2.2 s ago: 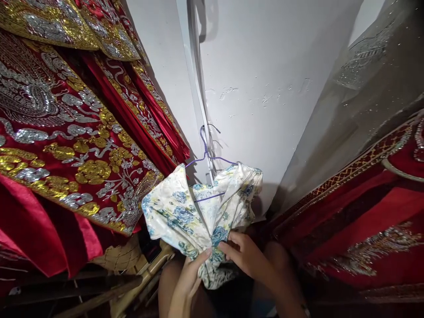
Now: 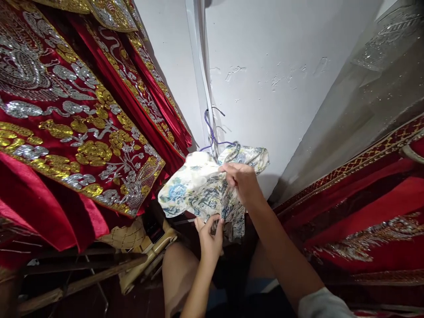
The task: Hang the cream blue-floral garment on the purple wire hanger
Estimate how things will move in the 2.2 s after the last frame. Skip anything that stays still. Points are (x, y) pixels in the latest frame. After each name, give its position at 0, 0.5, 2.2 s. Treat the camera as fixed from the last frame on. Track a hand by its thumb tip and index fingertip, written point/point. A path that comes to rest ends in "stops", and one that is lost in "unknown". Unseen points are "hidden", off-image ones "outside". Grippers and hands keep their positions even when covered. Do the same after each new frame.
cream blue-floral garment: (209, 190) (213, 192) (231, 246)
left hand: (220, 220)/(221, 219) (206, 203)/(203, 194) (228, 207)/(230, 210)
right hand: (222, 165)/(222, 175) (221, 169)/(218, 176) (232, 250)/(232, 241)

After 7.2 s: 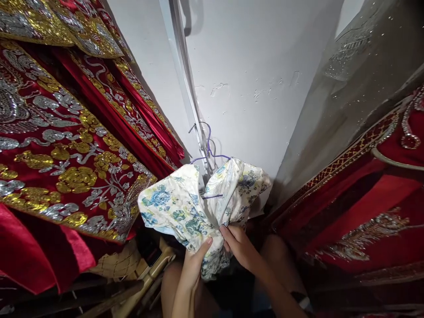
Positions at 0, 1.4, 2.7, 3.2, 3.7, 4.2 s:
cream blue-floral garment: (204, 215) (219, 203) (227, 196) (237, 207) (226, 258) (224, 229)
left hand: (211, 238)/(206, 227) (228, 234)/(230, 239) (188, 200)/(190, 196) (209, 214)/(212, 219) (217, 216)/(219, 218) (204, 243)/(206, 247)
right hand: (221, 227)/(228, 247) (218, 169)/(218, 173) (235, 216)/(239, 222) (243, 226)/(248, 233) (221, 242)/(222, 241) (236, 168)/(229, 159)

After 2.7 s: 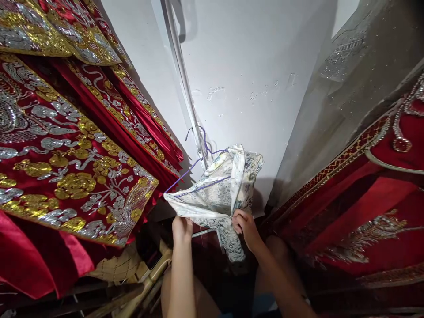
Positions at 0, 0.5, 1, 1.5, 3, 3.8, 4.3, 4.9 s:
cream blue-floral garment: (225, 199) (235, 210) (223, 261) (221, 232) (205, 226) (217, 225) (232, 213) (226, 211)
purple wire hanger: (207, 166) (207, 166) (207, 166) (207, 166) (207, 166) (212, 174) (208, 169) (209, 166)
left hand: (186, 203)/(188, 199) (207, 217)/(210, 222) (214, 219)/(216, 221) (202, 246)/(205, 250) (143, 200)/(148, 200) (165, 188)/(173, 181) (166, 181)/(160, 175) (177, 182)/(178, 184)
right hand: (232, 219)/(237, 224) (241, 228)/(247, 235) (218, 246)/(220, 244) (233, 171)/(225, 162) (228, 199)/(234, 207) (261, 194)/(254, 170) unknown

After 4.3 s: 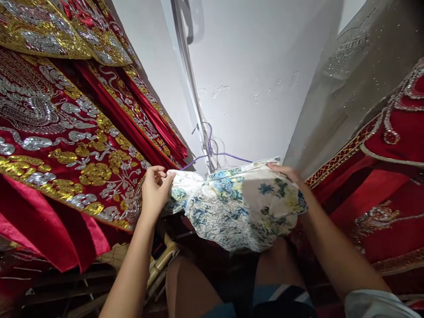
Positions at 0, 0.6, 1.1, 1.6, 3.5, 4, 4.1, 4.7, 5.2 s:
cream blue-floral garment: (233, 205) (228, 203) (228, 194) (229, 194) hidden hidden (199, 221) (204, 209) (209, 201)
purple wire hanger: (212, 163) (214, 158) (208, 146) (219, 146) hidden hidden hidden (205, 165) (205, 165)
left hand: (172, 174)/(167, 168) (183, 175)/(183, 177) (179, 164)/(178, 170) (190, 158)/(190, 158) unknown

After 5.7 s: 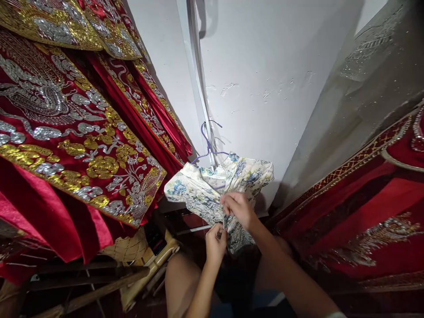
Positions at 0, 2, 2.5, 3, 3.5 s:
cream blue-floral garment: (219, 193) (240, 225) (228, 240) (209, 227) (219, 219)
left hand: (225, 229)/(224, 237) (229, 210)/(232, 216) (222, 261)/(221, 260) (182, 241)/(182, 244) (187, 187)/(191, 184)
right hand: (222, 198)/(221, 207) (238, 216)/(227, 227) (234, 197)/(227, 193) (222, 185)/(225, 188) (236, 197)/(242, 200)

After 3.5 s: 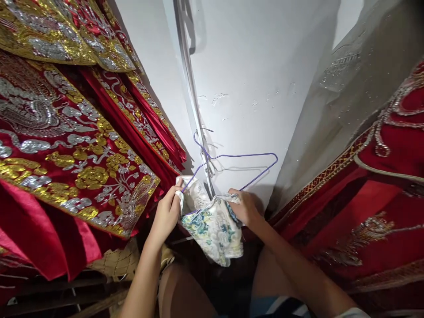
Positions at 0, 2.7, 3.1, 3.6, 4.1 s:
cream blue-floral garment: (212, 225) (211, 210) (216, 209) (175, 253) (221, 206)
purple wire hanger: (222, 175) (199, 165) (174, 181) (180, 211) (230, 151)
left hand: (180, 194)/(185, 191) (139, 189)/(150, 183) (168, 195)/(168, 193) unknown
right hand: (230, 202)/(235, 205) (270, 162)/(254, 168) (243, 161)/(233, 175) (235, 193)/(227, 191) (273, 164)/(265, 170)

